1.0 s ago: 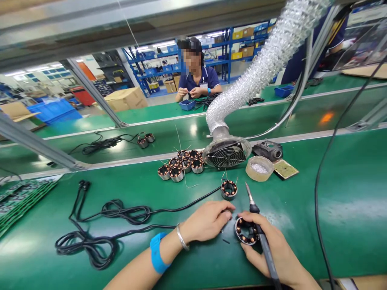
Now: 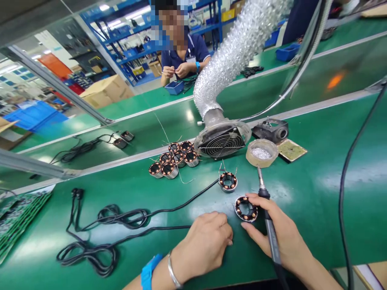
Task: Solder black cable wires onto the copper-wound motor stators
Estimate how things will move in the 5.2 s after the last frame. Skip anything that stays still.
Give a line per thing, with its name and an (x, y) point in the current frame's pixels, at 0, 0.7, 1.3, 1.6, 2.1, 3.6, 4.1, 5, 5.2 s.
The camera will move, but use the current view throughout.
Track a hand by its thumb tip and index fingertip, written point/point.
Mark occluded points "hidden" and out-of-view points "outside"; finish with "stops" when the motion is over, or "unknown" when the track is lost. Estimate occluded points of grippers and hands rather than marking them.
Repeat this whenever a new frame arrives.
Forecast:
left hand: (227, 238)/(229, 241) (226, 232)/(232, 238) (240, 227)/(243, 230) (241, 226)/(243, 230) (241, 226)/(244, 229) (241, 225)/(243, 230) (241, 224)/(243, 228) (243, 224)/(246, 227) (245, 223)/(248, 224)

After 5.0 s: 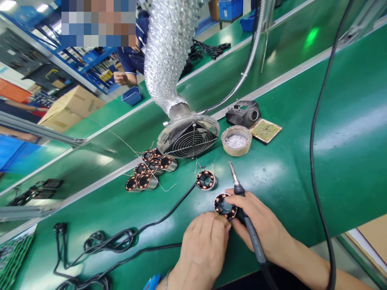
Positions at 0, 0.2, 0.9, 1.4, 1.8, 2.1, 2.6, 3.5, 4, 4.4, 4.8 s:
soldering iron: (248, 222) (248, 222) (243, 222) (246, 220) (247, 219) (247, 215) (247, 216) (244, 216) (247, 223) (230, 223) (229, 215)
copper-wound motor stator: (226, 206) (225, 206) (225, 206) (224, 209) (225, 213) (226, 213) (226, 212) (224, 216) (228, 214) stops
black power cable: (112, 241) (112, 241) (112, 241) (112, 241) (112, 241) (112, 241) (112, 241) (109, 247) (101, 254) (86, 268) (84, 268)
thin silver solder wire: (134, 151) (134, 151) (134, 151) (134, 151) (134, 151) (134, 151) (134, 151) (138, 157) outside outside outside
left hand: (224, 225)/(228, 227) (226, 223)/(230, 223) (226, 219)/(228, 219) (217, 221)/(215, 212) (205, 214)/(207, 223) (210, 225)/(211, 228) (223, 233)/(218, 223) (182, 186)/(184, 186) (193, 238)/(188, 242) (195, 225)/(210, 232) (197, 218)/(204, 218)
right hand: (238, 214)/(225, 202) (238, 213)/(225, 201) (235, 216)/(223, 205) (229, 217)/(224, 200) (230, 219)/(226, 200) (231, 219)/(227, 201) (231, 219)/(226, 203) (228, 224)/(225, 205) (223, 226)/(221, 203) (214, 226)/(208, 224) (208, 221)/(207, 207)

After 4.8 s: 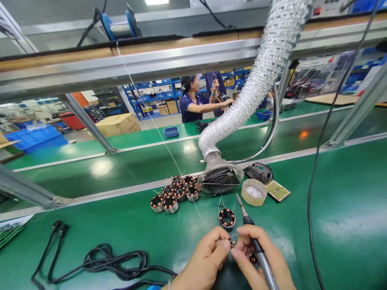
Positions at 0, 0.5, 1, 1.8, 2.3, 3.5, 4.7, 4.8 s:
soldering iron: (256, 246) (258, 248) (256, 245) (251, 237) (283, 254) (293, 260) (291, 269) (291, 269)
copper-wound motor stator: (249, 256) (249, 256) (249, 256) (249, 256) (248, 248) (246, 243) stops
black power cable: (115, 263) (116, 263) (115, 265) (114, 267) (118, 259) (123, 255) stops
thin silver solder wire: (158, 131) (162, 129) (150, 136) (165, 131) (162, 135) (166, 144) (168, 147) (168, 147)
left hand: (230, 239)/(228, 249) (231, 245)/(228, 256) (230, 253)/(230, 259) (239, 249)/(236, 256) (229, 239)/(227, 245) stops
right hand: (235, 249)/(237, 234) (239, 245)/(237, 231) (242, 237)/(235, 230) (242, 249)/(236, 245) (267, 246)/(257, 231) (264, 245)/(255, 241) (270, 257)/(260, 246) (268, 256)/(259, 246)

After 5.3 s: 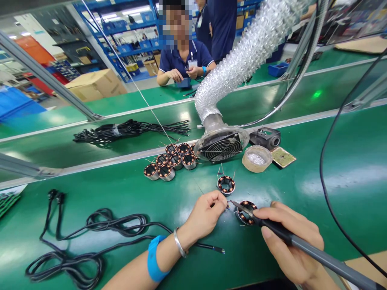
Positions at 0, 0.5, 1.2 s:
soldering iron: (291, 238) (299, 239) (300, 238)
right hand: (267, 224)/(258, 217) (270, 223)/(263, 213) (270, 221)/(263, 207)

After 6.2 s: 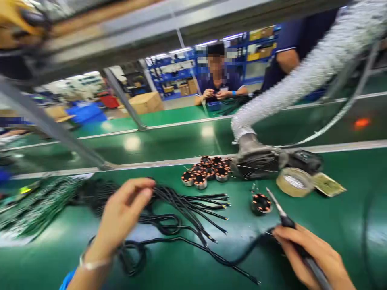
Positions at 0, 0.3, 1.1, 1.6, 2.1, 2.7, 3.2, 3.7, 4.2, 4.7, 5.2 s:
soldering iron: (296, 238) (310, 260) (305, 256) (319, 254) (356, 275) outside outside outside outside outside outside
copper-wound motor stator: hidden hidden hidden (285, 238) (293, 237) stops
black power cable: (157, 223) (159, 220) (164, 218) (167, 217) (168, 215) (170, 215) stops
thin silver solder wire: (197, 85) (203, 93) (200, 117) (202, 124) (206, 125) (209, 126) (209, 128) stops
left hand: (153, 186)/(157, 180) (269, 239)/(275, 239) (273, 235)/(269, 240) (272, 229)/(270, 238) (273, 229)/(271, 240) (276, 231)/(272, 242) (281, 231)/(273, 244) (283, 232)/(272, 244) (277, 232)/(272, 244) stops
right hand: (283, 239)/(279, 234) (288, 238)/(277, 238) (285, 237)/(274, 234) (292, 232)/(284, 225) (315, 246)/(305, 229) (343, 254)/(328, 245) (343, 272)/(332, 261) (357, 279)/(345, 263) (353, 273)/(342, 254) (347, 274)/(336, 261) (354, 276)/(344, 263)

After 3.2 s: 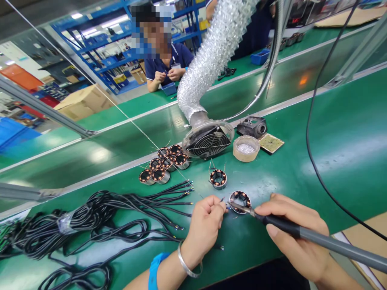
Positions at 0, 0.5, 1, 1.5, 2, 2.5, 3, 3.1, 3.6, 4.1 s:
soldering iron: (299, 231) (304, 233) (300, 228) (299, 229) (304, 229) (302, 228) (279, 219) (265, 217) (257, 222) (263, 222)
thin silver solder wire: (130, 120) (132, 120) (132, 120) (133, 121) (133, 121) (133, 121) (132, 120) (132, 120) (138, 116) (129, 118)
right hand: (267, 220)/(259, 215) (275, 222)/(265, 214) (272, 219)/(262, 208) (270, 220)/(261, 214) (274, 220)/(265, 214) (273, 218)/(264, 208) (253, 204)/(246, 193) (241, 204)/(234, 202) (239, 212)/(228, 210) (239, 217)/(234, 209)

